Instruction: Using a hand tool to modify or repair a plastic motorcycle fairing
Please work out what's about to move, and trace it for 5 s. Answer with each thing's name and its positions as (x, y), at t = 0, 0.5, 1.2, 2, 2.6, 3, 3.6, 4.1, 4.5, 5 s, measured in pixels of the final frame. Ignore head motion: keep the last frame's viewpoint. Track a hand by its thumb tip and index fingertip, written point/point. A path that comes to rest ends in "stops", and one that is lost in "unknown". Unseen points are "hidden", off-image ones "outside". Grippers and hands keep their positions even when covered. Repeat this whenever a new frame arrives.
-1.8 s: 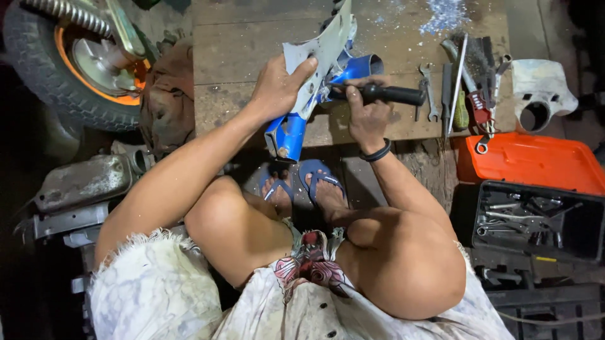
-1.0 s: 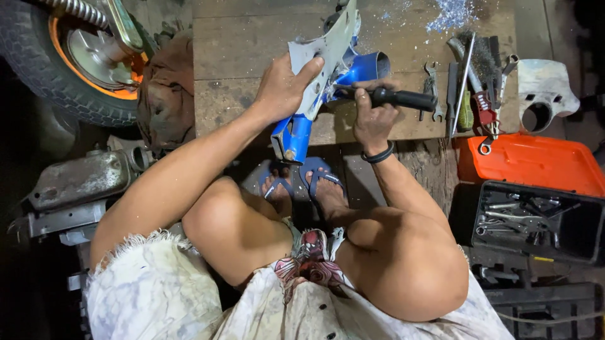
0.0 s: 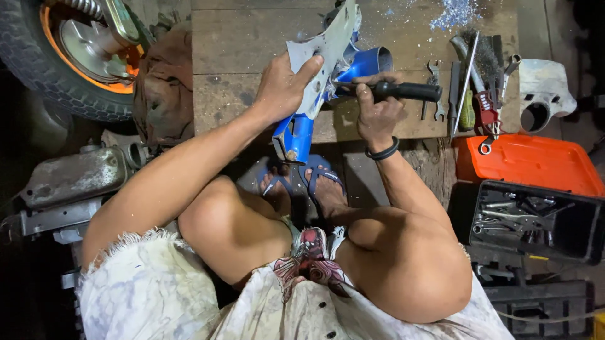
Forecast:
black-handled hand tool: (391, 90) (391, 94) (392, 91) (389, 91) (381, 100) (376, 95) (388, 95) (377, 118) (388, 119) (409, 95)
left hand: (317, 58)/(313, 72) (317, 58)/(316, 66) (318, 57)/(316, 68) (318, 57)/(310, 75) (320, 55)/(314, 74) (321, 56)/(314, 74) (318, 56)/(320, 62) (328, 54)/(312, 77) (329, 54)/(312, 75) (338, 53)/(334, 68)
right hand: (362, 87)/(371, 83) (363, 86)/(370, 87) (363, 85)/(361, 83) (359, 88)/(350, 92) (356, 90)/(363, 90) (350, 89)/(351, 85) (362, 85)/(368, 81) (350, 108)/(354, 106) (360, 107)/(370, 104) (373, 90)/(386, 86)

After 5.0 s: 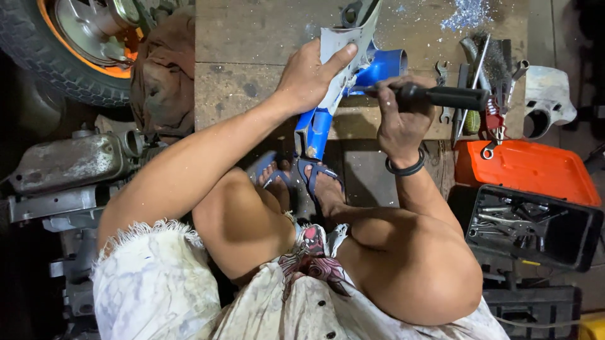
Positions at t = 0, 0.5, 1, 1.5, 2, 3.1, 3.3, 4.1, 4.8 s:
blue and grey plastic fairing: (344, 66) (345, 67) (345, 67) (344, 70) (346, 66) (354, 74) (356, 73) (365, 70) (363, 68)
black-handled hand tool: (421, 94) (403, 104) (377, 113) (388, 105) (414, 109) (436, 80) (429, 78) (440, 87) (433, 80)
left hand: (350, 46)/(343, 63) (353, 47)/(349, 55) (352, 48)/(350, 50) (355, 50)/(335, 70) (356, 45)/(345, 58) (373, 65)/(355, 41) (372, 64)/(363, 55) (385, 58)/(368, 59) (380, 57)/(364, 58)
right hand: (383, 88)/(397, 84) (368, 94)/(381, 97) (351, 97)/(351, 99) (357, 99)/(367, 99) (387, 93)/(402, 94) (408, 64)/(422, 69) (402, 65)/(416, 69) (414, 69)/(428, 78) (405, 64)/(417, 68)

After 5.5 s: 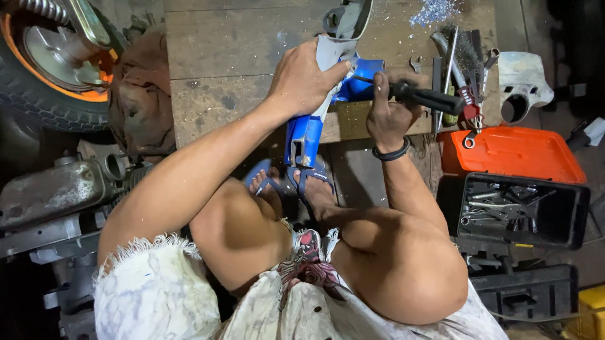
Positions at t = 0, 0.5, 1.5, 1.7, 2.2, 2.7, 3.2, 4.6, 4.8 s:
black-handled hand tool: (406, 92) (405, 89) (395, 87) (403, 92) (394, 89) (395, 93) (389, 86) (390, 86) (385, 85)
right hand: (383, 73)/(392, 79) (379, 73)/(388, 77) (373, 72)/(380, 78) (378, 75)/(389, 80) (370, 74)/(377, 80) (369, 78)/(378, 81) (365, 73)/(376, 76) (366, 71)/(375, 77) (359, 73)/(369, 76)

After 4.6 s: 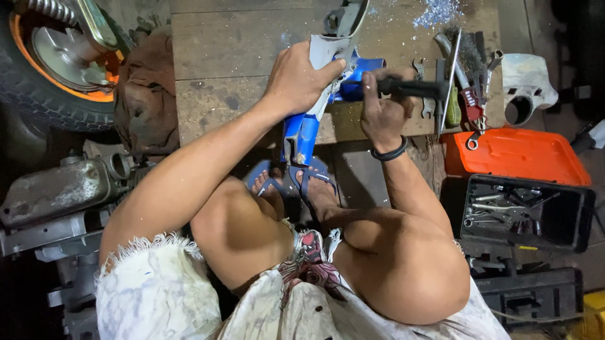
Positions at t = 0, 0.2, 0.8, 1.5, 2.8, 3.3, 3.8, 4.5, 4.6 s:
black-handled hand tool: (393, 86) (388, 85) (392, 82) (396, 80) (397, 76) (394, 76) (389, 71) (378, 70) (381, 64)
right hand: (369, 71)/(378, 77) (363, 73)/(372, 76) (366, 71)/(373, 74) (372, 68)/(380, 69) (373, 63)/(382, 59) (369, 64)/(378, 65) (362, 62)/(376, 65) (349, 62)/(365, 67) (350, 60)/(367, 64)

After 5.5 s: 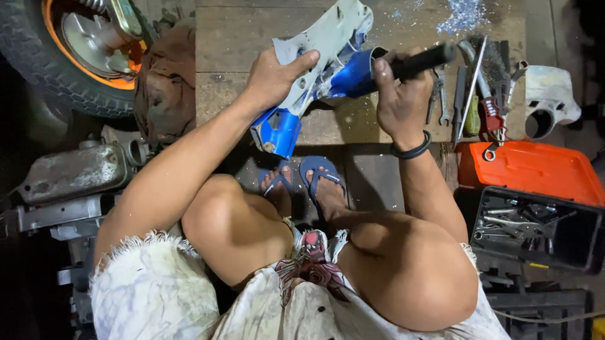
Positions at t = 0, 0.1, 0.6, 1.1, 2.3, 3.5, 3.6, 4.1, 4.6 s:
blue and grey plastic fairing: (317, 68) (315, 68) (314, 68) (315, 68) (324, 71) stops
black-handled hand tool: (405, 68) (393, 72) (359, 72) (365, 64) (382, 72) (395, 78) (409, 72) (408, 93) (407, 97)
left hand: (316, 55)/(292, 73) (315, 54)/(307, 71) (314, 54)/(299, 74) (316, 54)/(294, 72) (330, 61)/(292, 76) (328, 56)/(308, 74) (328, 51)/(293, 69) (338, 54)/(312, 69) (334, 52)/(304, 67)
right hand: (381, 62)/(384, 70) (369, 66)/(378, 61) (335, 75)/(350, 64) (338, 69)/(354, 60) (357, 70)/(370, 67) (369, 77)/(379, 77) (390, 64)/(398, 69) (394, 84)/(411, 81) (395, 89)/(411, 88)

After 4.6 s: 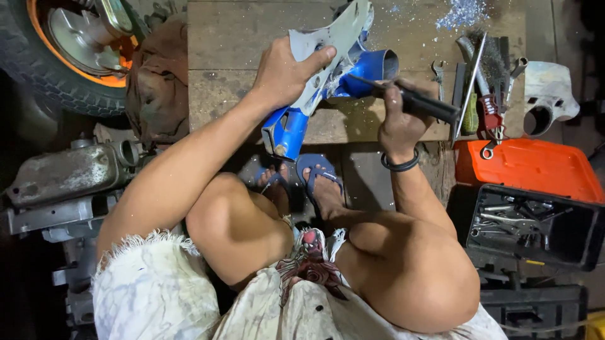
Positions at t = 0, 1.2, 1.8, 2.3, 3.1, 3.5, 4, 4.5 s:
black-handled hand tool: (405, 96) (398, 105) (393, 103) (387, 109) (391, 113) (390, 113) (379, 116) (378, 116)
left hand: (330, 50)/(300, 65) (327, 49)/(293, 66) (327, 48)/(297, 64) (328, 49)/(294, 66) (326, 49)/(292, 65) (326, 48)/(297, 65) (326, 48)/(291, 65) (326, 48)/(284, 65)
right hand: (393, 88)/(409, 87) (388, 98)/(401, 97) (381, 99)/(395, 97) (377, 105)/(388, 101) (383, 107)/(393, 105) (380, 109)/(391, 104) (366, 111)/(377, 108) (366, 107)/(374, 104)

